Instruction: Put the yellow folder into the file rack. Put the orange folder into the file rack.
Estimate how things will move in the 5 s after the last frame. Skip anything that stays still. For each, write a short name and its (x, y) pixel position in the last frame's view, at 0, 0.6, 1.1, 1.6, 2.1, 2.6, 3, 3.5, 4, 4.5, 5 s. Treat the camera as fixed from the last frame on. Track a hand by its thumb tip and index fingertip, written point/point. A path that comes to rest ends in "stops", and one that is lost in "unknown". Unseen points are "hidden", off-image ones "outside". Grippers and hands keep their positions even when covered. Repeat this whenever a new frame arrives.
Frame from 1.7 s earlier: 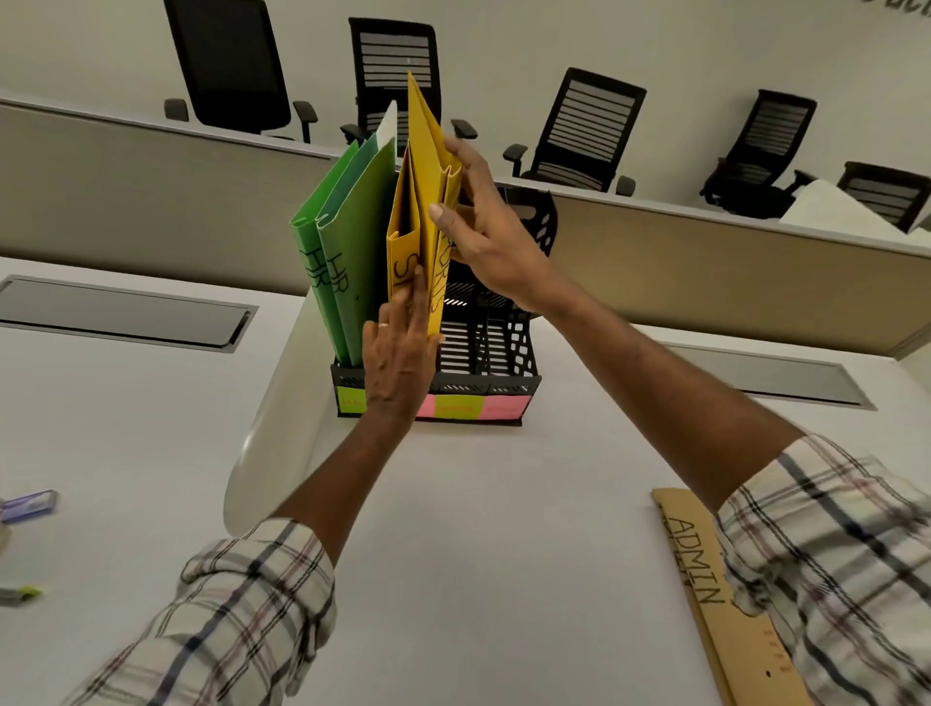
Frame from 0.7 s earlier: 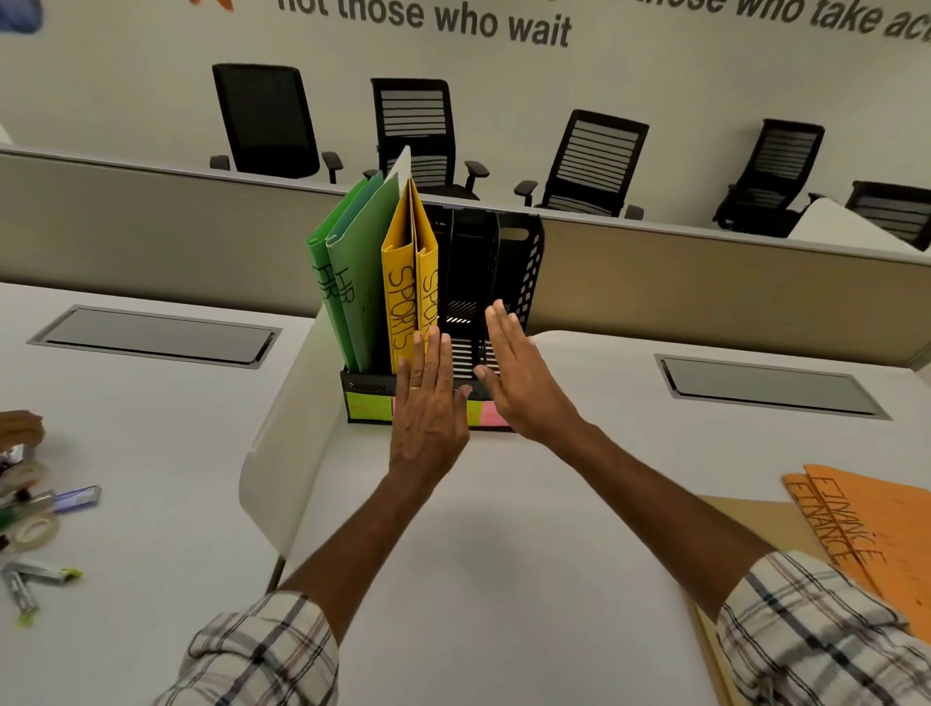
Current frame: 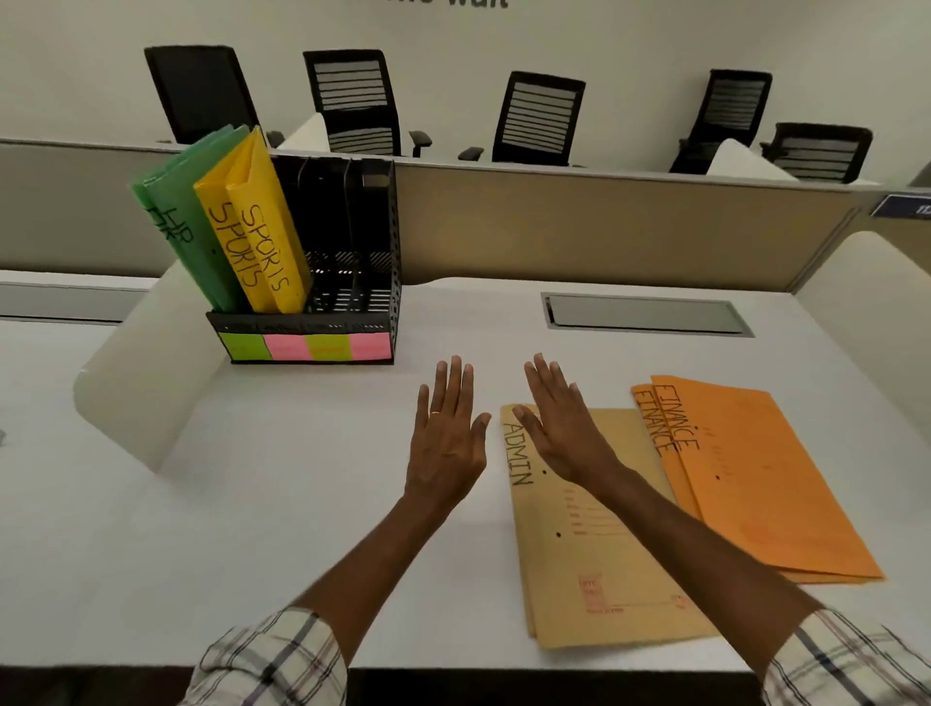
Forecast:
orange FINANCE folder: (759, 473) (759, 473) (759, 473) (759, 473) (740, 478) (736, 420) (589, 391) (428, 321) (319, 184) (317, 189) (314, 154)
left hand: (483, 412)/(463, 369) (591, 508)/(571, 456) (682, 513)/(662, 462) (759, 528)/(715, 485) (749, 482)/(709, 455) (717, 469)/(687, 433) (543, 455)/(522, 425) (364, 395)/(351, 372) (302, 294)/(291, 278) (297, 262)/(288, 242) (291, 244)/(276, 204)
right hand: (516, 410)/(530, 365) (608, 501)/(629, 462) (718, 506)/(738, 483) (793, 523)/(816, 497) (806, 516)/(829, 492) (794, 374)/(824, 325) (643, 334)/(666, 303) (461, 264)/(471, 238) (296, 62)/(302, 80) (241, 99)/(277, 71) (244, 84)/(254, 57)

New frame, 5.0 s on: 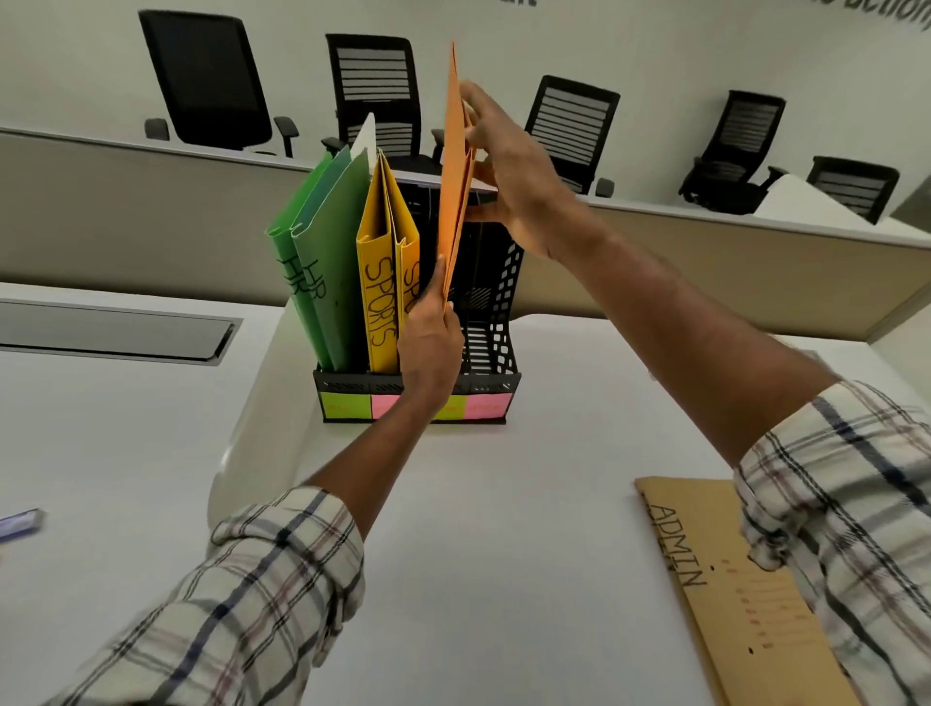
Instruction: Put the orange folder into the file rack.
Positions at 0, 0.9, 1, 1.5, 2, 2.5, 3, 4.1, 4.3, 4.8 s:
orange FINANCE folder: (454, 189) (437, 276) stops
orange FINANCE folder: (841, 536) (841, 536) (841, 536) (841, 536) (841, 536) (841, 536) (930, 573) (837, 418) (713, 382) (507, 243)
left hand: (445, 305)/(433, 257) (464, 385)/(438, 335) (483, 404)/(460, 356) (701, 504)/(678, 453) (915, 621)/(874, 559) (930, 660)/(874, 593) (900, 593)/(834, 550) (815, 498)/(805, 471) (691, 464)/(679, 438) (493, 362)/(477, 360)
right hand: (471, 129)/(467, 90) (488, 290)/(488, 258) (511, 315)/(513, 283) (726, 491)/(720, 445) outside outside outside outside/(930, 319) (813, 372)/(810, 327) (585, 258)/(573, 213)

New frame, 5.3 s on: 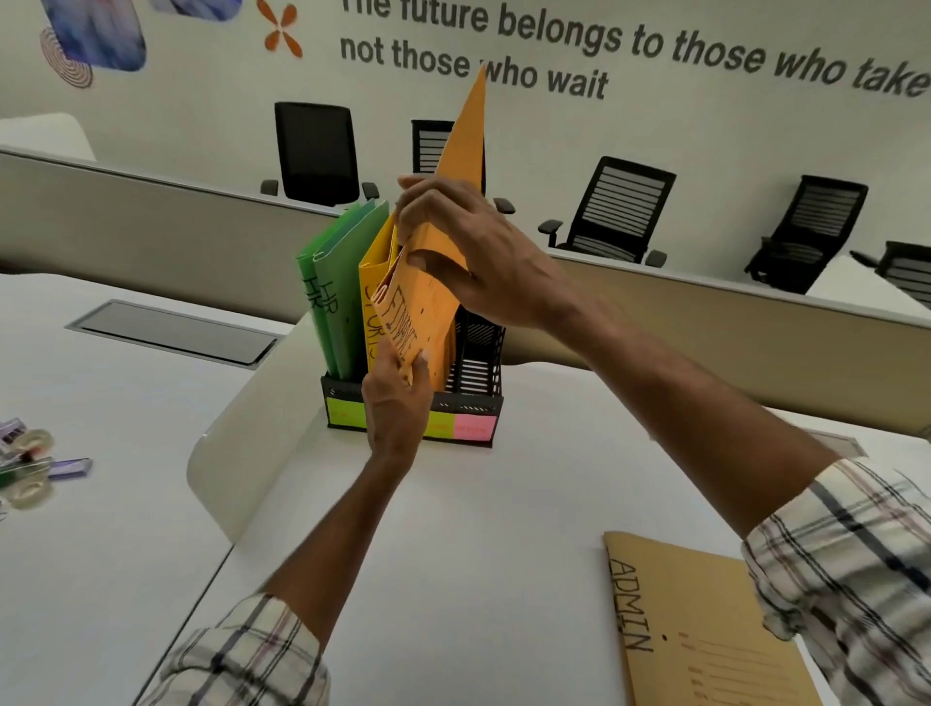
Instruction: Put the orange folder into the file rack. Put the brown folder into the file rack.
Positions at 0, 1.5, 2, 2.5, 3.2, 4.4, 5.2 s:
orange FINANCE folder: (431, 269) (452, 256) (423, 230) (435, 229) (446, 273) (445, 306) (445, 306)
left hand: (420, 353)/(404, 345) (447, 338)/(427, 297) unknown
right hand: (419, 261)/(406, 238) (442, 190)/(444, 206) (368, 319)/(372, 317) (388, 308)/(383, 302) (436, 218)/(443, 194) (545, 409)/(558, 366) outside/(797, 698)

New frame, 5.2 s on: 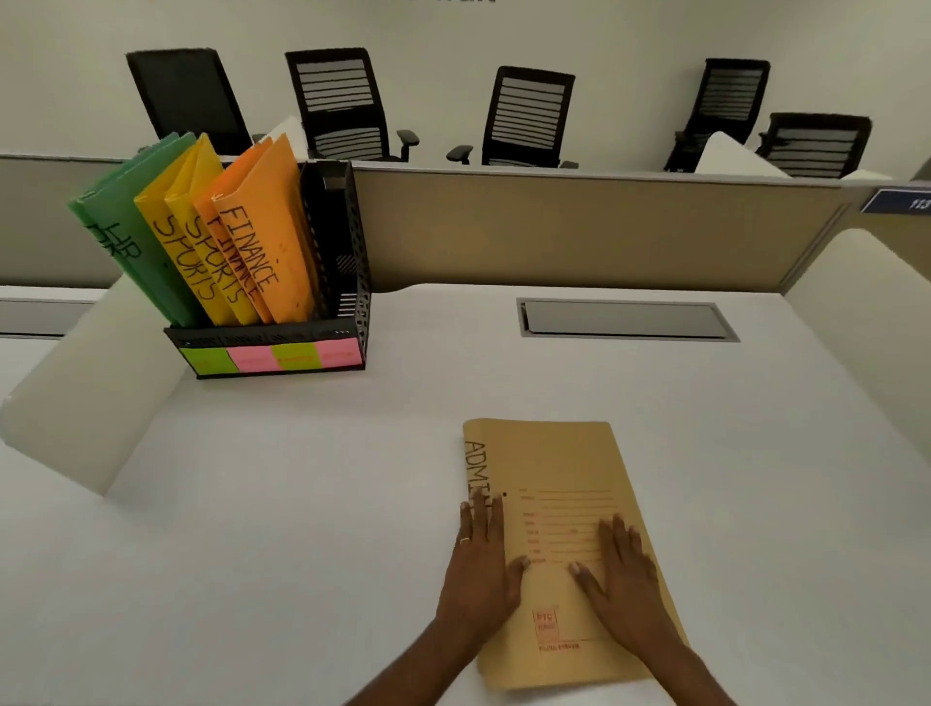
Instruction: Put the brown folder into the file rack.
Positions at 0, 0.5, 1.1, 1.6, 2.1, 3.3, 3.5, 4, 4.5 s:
brown ADMIN folder: (560, 546) (573, 557) (544, 491) (419, 351) (260, 192) (276, 189) (275, 179) (294, 194) (319, 229)
left hand: (527, 551)/(491, 493) (525, 544)/(467, 486) (484, 492)/(468, 462) (379, 379)/(363, 335) (279, 294)/(253, 262) (301, 275)/(261, 225) (291, 271)/(263, 221) (303, 278)/(266, 222) (314, 297)/(292, 252)
right hand: (577, 561)/(615, 517) (584, 581)/(612, 534) (559, 463)/(583, 416) (377, 232)/(405, 173) (171, 119)/(202, 111) (244, 168)/(225, 146) (244, 152)/(226, 136) (259, 148)/(248, 142) (290, 178)/(293, 157)

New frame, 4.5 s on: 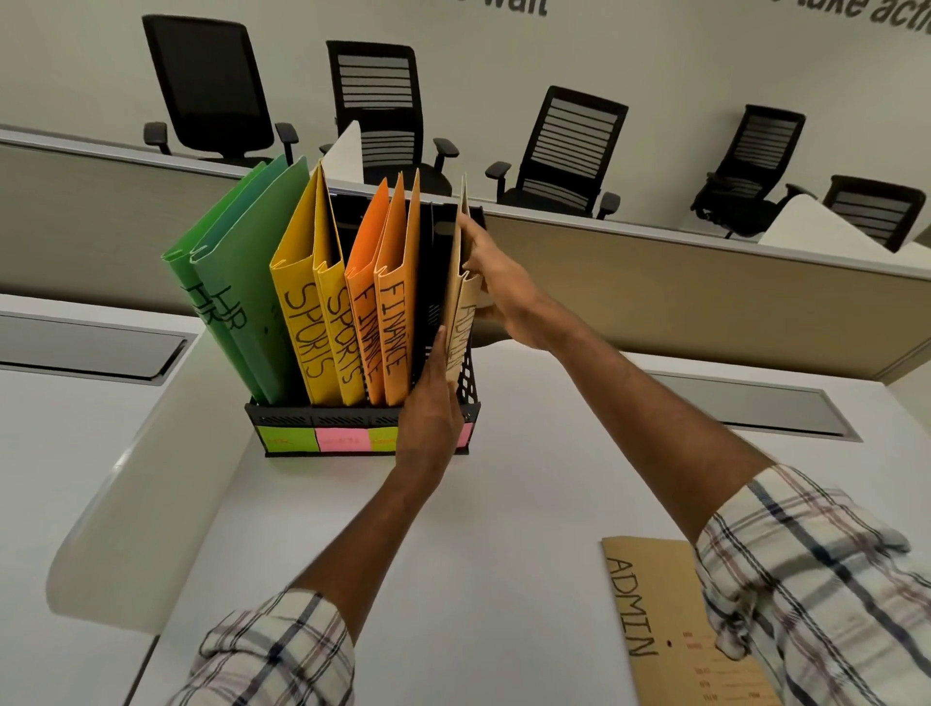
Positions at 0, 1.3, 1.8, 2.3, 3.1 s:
brown ADMIN folder: (461, 298) (427, 283) stops
brown ADMIN folder: (676, 626) (676, 626) (676, 626) (676, 626) (688, 676)
left hand: (451, 385)/(436, 330) (471, 406)/(438, 353) (586, 543)/(553, 484) outside/(685, 663) outside
right hand: (467, 248)/(461, 216) (486, 315)/(487, 272) (642, 544)/(630, 472) outside/(768, 645) outside

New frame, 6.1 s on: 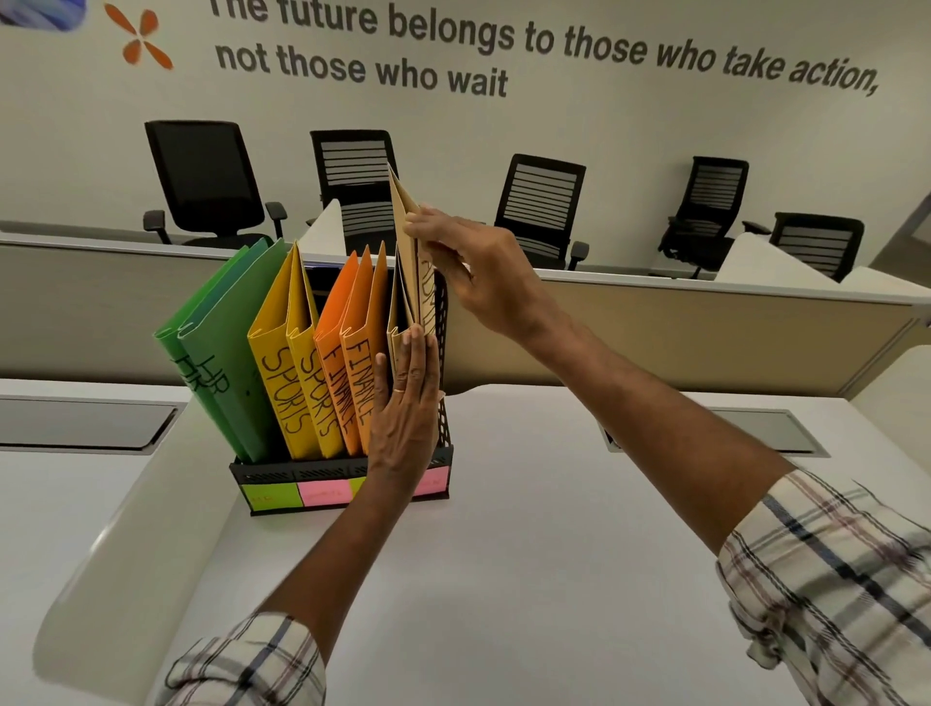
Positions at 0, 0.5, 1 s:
brown ADMIN folder: (416, 277) (425, 305) (425, 333)
right hand: (432, 258)/(415, 222) (412, 265)/(415, 245) (432, 332)/(421, 299)

